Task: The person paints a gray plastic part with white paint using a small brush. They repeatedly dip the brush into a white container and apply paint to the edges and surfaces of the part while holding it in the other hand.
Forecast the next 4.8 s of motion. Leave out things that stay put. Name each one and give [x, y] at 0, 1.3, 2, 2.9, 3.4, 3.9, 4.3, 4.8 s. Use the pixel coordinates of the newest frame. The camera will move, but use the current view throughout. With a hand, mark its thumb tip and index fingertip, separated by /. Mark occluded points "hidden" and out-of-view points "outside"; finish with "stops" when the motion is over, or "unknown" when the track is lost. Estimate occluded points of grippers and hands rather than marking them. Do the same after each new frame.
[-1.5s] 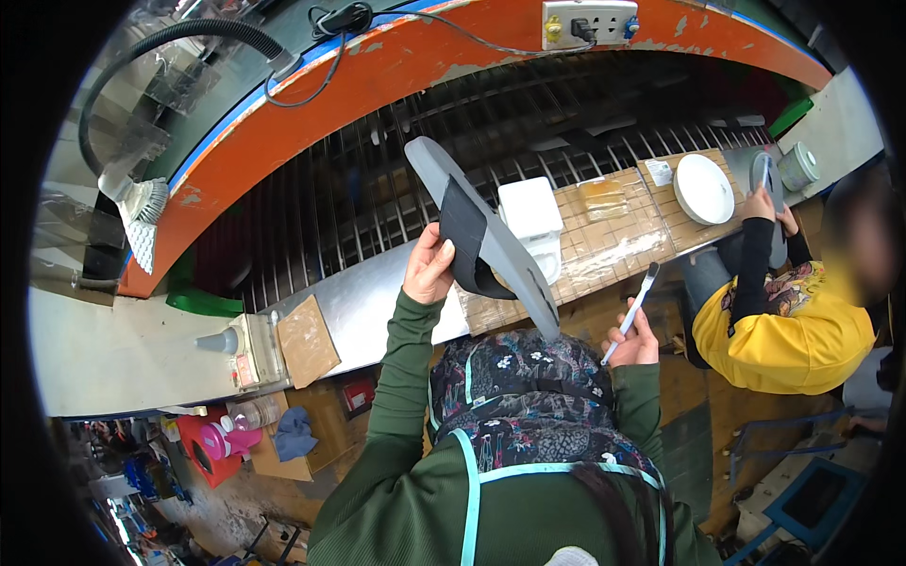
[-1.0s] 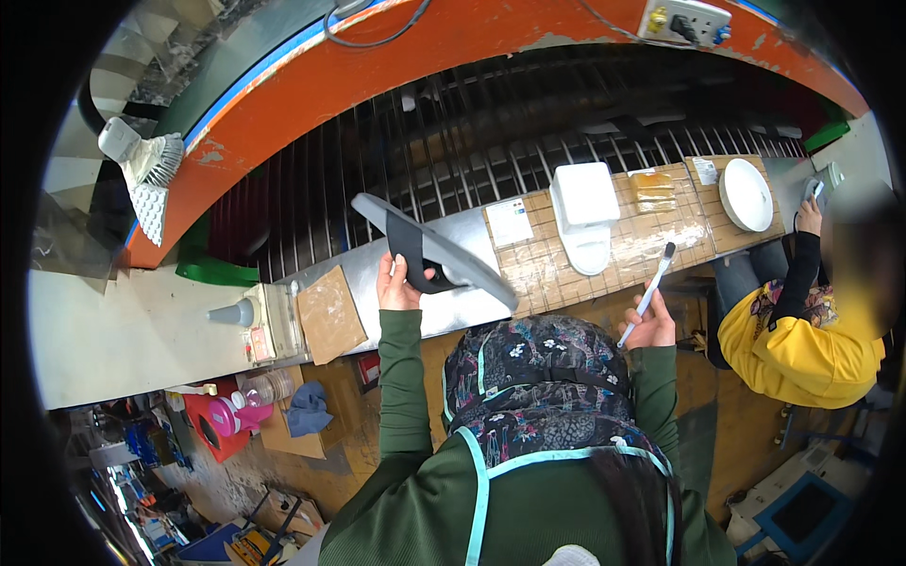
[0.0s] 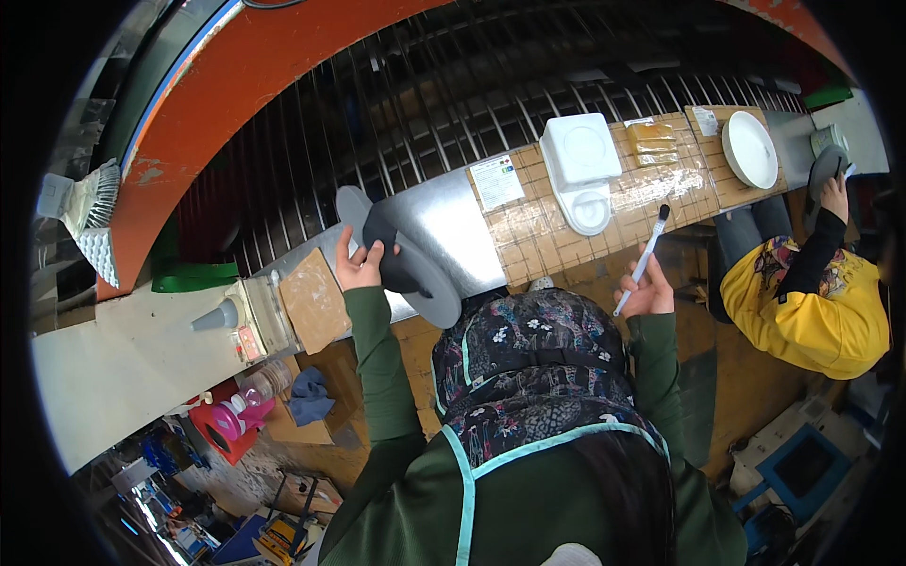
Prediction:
gray flip-flop with black strap: [399, 258] [392, 254] [422, 246] [453, 219] [425, 230] [422, 226] stops
small white brush: [643, 259] [624, 228] [627, 228] [632, 240] stops
left hand: [379, 245]/[351, 226] [341, 282]/[362, 237] [344, 280]/[392, 232] [443, 278]/[431, 252] [408, 210]/[395, 200] [402, 196]/[389, 189] stops
right hand: [653, 255]/[640, 243] [620, 229]/[622, 223] [617, 229]/[617, 226] [682, 57]/[679, 54] [667, 32]/[664, 40] [663, 30]/[648, 34] [676, 22]/[662, 30] [679, 20]/[672, 20]

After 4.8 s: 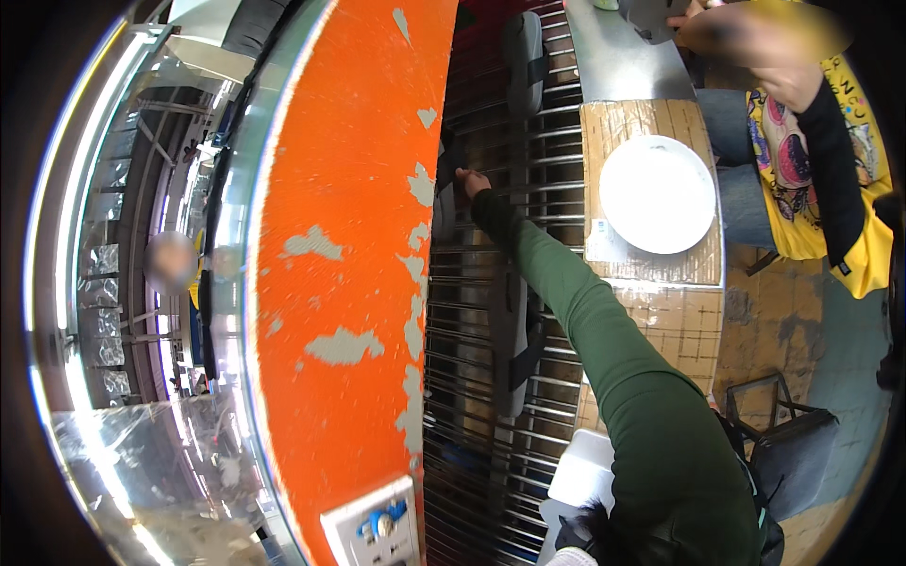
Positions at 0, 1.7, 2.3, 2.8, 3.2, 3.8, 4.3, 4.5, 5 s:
gray flip-flop with black strap: [572, 529] [582, 558] stops
gray flip-flop with black strap: [444, 198] [613, 517] [587, 539] outside outside [656, 551] [724, 351] [731, 293] [736, 285]
small white brush: [685, 463] [685, 463] [685, 463] [674, 450] [689, 453] [728, 550] [844, 322] [873, 279] [848, 281]
left hand: [538, 540]/[531, 537] outside/[593, 560] outside/[567, 561] outside outside outside/[616, 535] [697, 410]/[695, 353] [720, 341]/[704, 296] [707, 327]/[711, 288]
right hand: [454, 168]/[455, 175] [643, 489]/[612, 509] [621, 519]/[591, 530] [673, 433]/[664, 424] [695, 429]/[685, 432] [736, 507]/[737, 501] [817, 317]/[794, 327] [849, 299]/[831, 310] [817, 307]/[820, 299]

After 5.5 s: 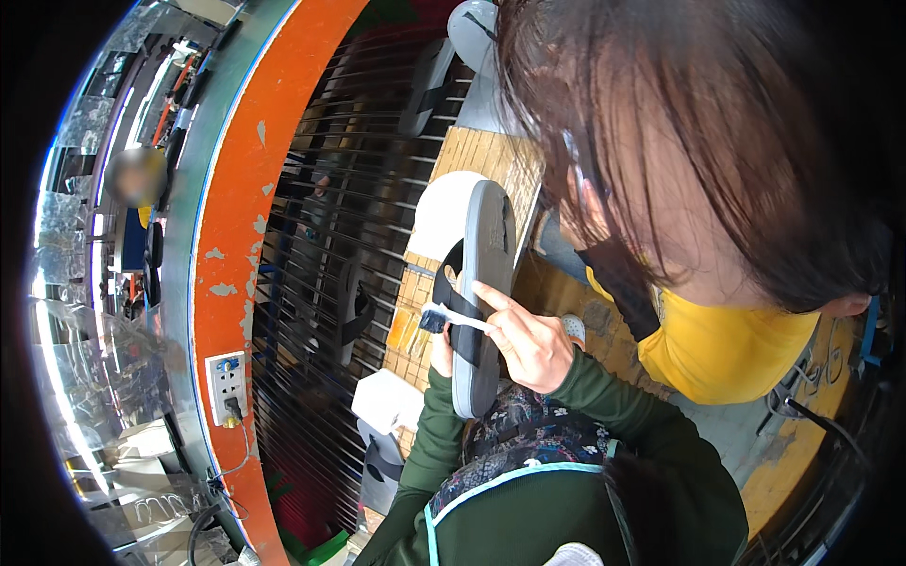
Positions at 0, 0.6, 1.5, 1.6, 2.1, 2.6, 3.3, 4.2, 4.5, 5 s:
gray flip-flop with black strap: [481, 297] [478, 300] [466, 332] [466, 333] [471, 331] [473, 332] [475, 336] stops
small white brush: [474, 323] [485, 284] [542, 265] [542, 266] [549, 273] [553, 272] [554, 290] [559, 297] stops
left hand: [432, 315]/[463, 286] [439, 311]/[467, 289] [436, 339]/[454, 318] [437, 339]/[456, 319] [443, 335]/[461, 315] [449, 339]/[467, 316] [451, 339]/[468, 318] [455, 331]/[472, 317] [454, 330]/[472, 314] [461, 336]/[477, 315]
right hand: [492, 330]/[497, 323] [500, 291]/[505, 289] [543, 270]/[547, 256] [544, 271]/[548, 255] [549, 275]/[551, 262] [552, 273]/[555, 259] [555, 290]/[555, 276] [557, 300]/[555, 284] stops

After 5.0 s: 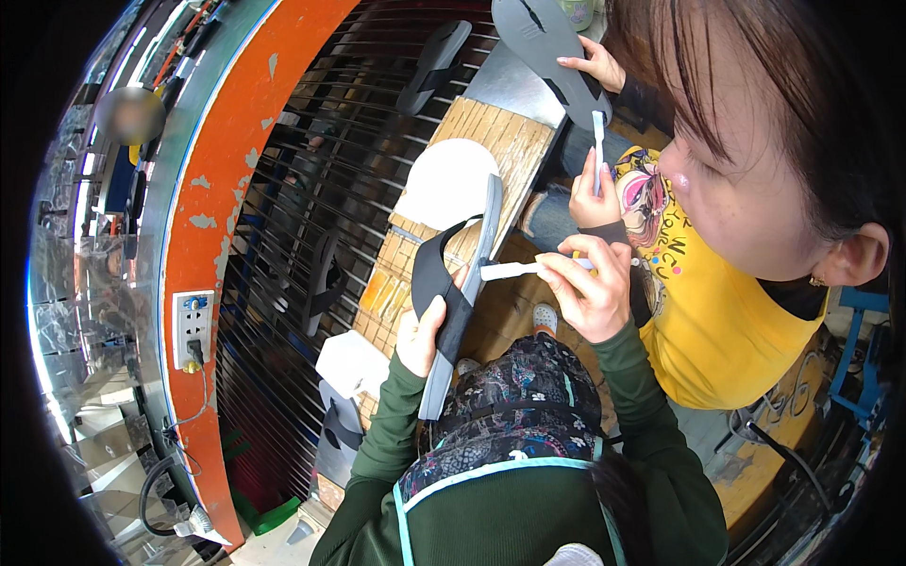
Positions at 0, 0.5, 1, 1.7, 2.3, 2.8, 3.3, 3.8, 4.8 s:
gray flip-flop with black strap: [459, 297] [461, 301] [462, 298] [463, 298] [462, 298] [475, 295] [476, 299] [468, 304] [349, 359]
small white brush: [548, 266] [551, 270] [535, 289] [543, 279] [543, 283] [538, 273] [538, 299] [582, 248] [529, 268]
left hand: [439, 299]/[457, 281] [440, 300]/[460, 283] [416, 284]/[449, 271] [425, 284]/[457, 287] [427, 286]/[453, 278] [409, 296]/[452, 278] [405, 308]/[448, 280] [419, 322]/[441, 303] [312, 391]/[319, 362]
right hand: [546, 271]/[549, 255] [547, 277]/[548, 262] [533, 288]/[531, 277] [538, 285]/[541, 267] [535, 299]/[536, 283] [539, 275]/[544, 258] [547, 285]/[547, 269] [576, 257]/[586, 239] [520, 290]/[511, 279]

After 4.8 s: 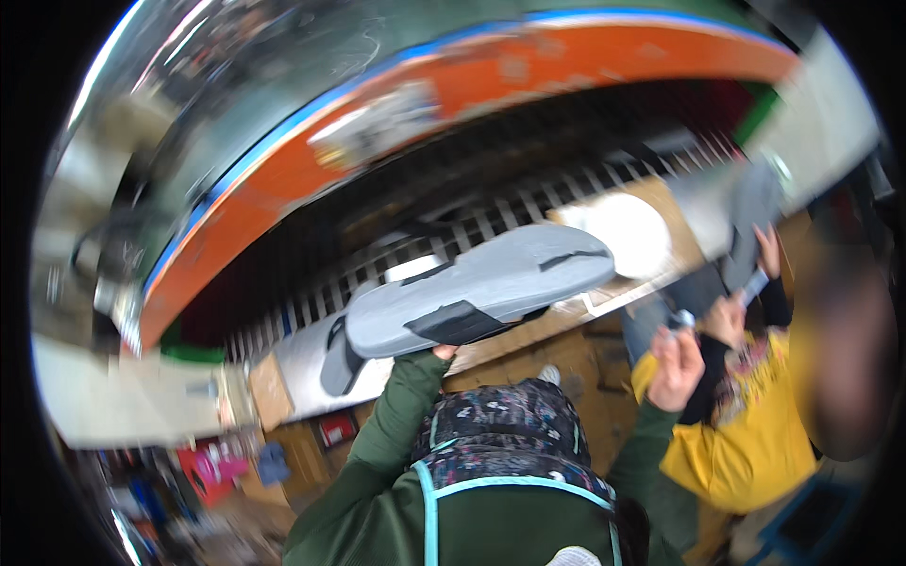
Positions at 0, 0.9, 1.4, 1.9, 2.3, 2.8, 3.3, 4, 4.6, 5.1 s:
gray flip-flop with black strap: [341, 357] [341, 357] [341, 357] [341, 357] [350, 335] [310, 340] [295, 354] [338, 331] [312, 324] [310, 329]
small white brush: [677, 331] [329, 340] [314, 337] [374, 357] [483, 372] [480, 343] [487, 339] [403, 319] [341, 301] [337, 262]
left hand: [410, 288]/[445, 270] [238, 317]/[239, 316] [227, 313]/[229, 310] [242, 305]/[246, 301] [361, 357]/[359, 338] [284, 335]/[311, 316] [267, 359]/[288, 337] [311, 326]/[345, 303] [301, 361]/[346, 313] [298, 373]/[345, 323]
right hand: [660, 341]/[659, 330] [329, 342]/[329, 333] [311, 342]/[317, 334] [370, 364]/[376, 358] [475, 363]/[481, 363] [471, 342]/[471, 338] [475, 338]/[481, 338] [406, 329]/[398, 319] [342, 304]/[333, 289] [336, 262]/[329, 248]

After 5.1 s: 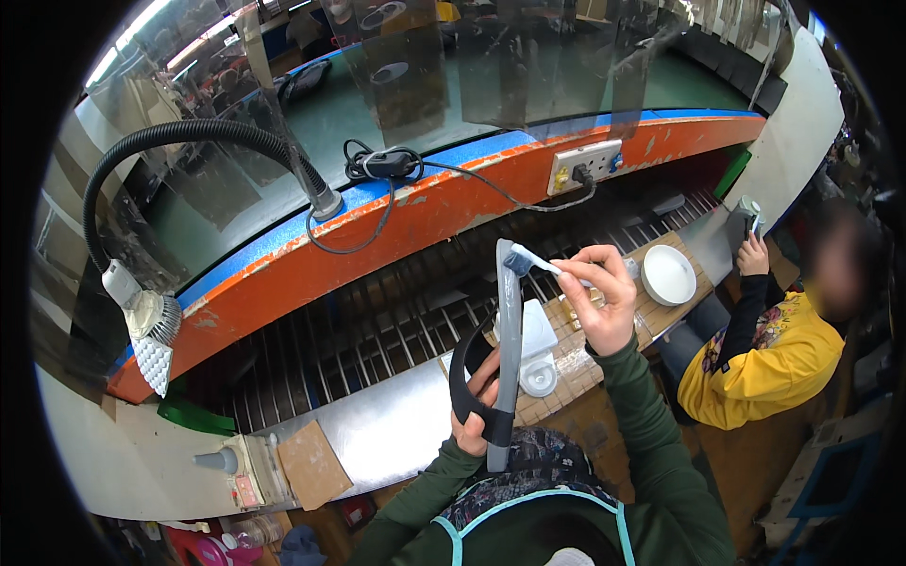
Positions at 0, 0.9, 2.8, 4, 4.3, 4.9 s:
gray flip-flop with black strap: [501, 357] [502, 368] [489, 369] [480, 378] [463, 385] [464, 386]
small white brush: [566, 275] [577, 290] [544, 338] [537, 323] [523, 394] [525, 385]
left hand: [472, 417]/[495, 361] [470, 419]/[505, 377] [452, 377]/[482, 342] [420, 370]/[475, 354] [406, 378]/[447, 348] [430, 392]/[448, 354]
right hand: [562, 276]/[560, 261] [570, 295]/[565, 280] [547, 344]/[540, 329] [536, 331]/[534, 318] [521, 396]/[515, 385] [524, 393]/[522, 379]

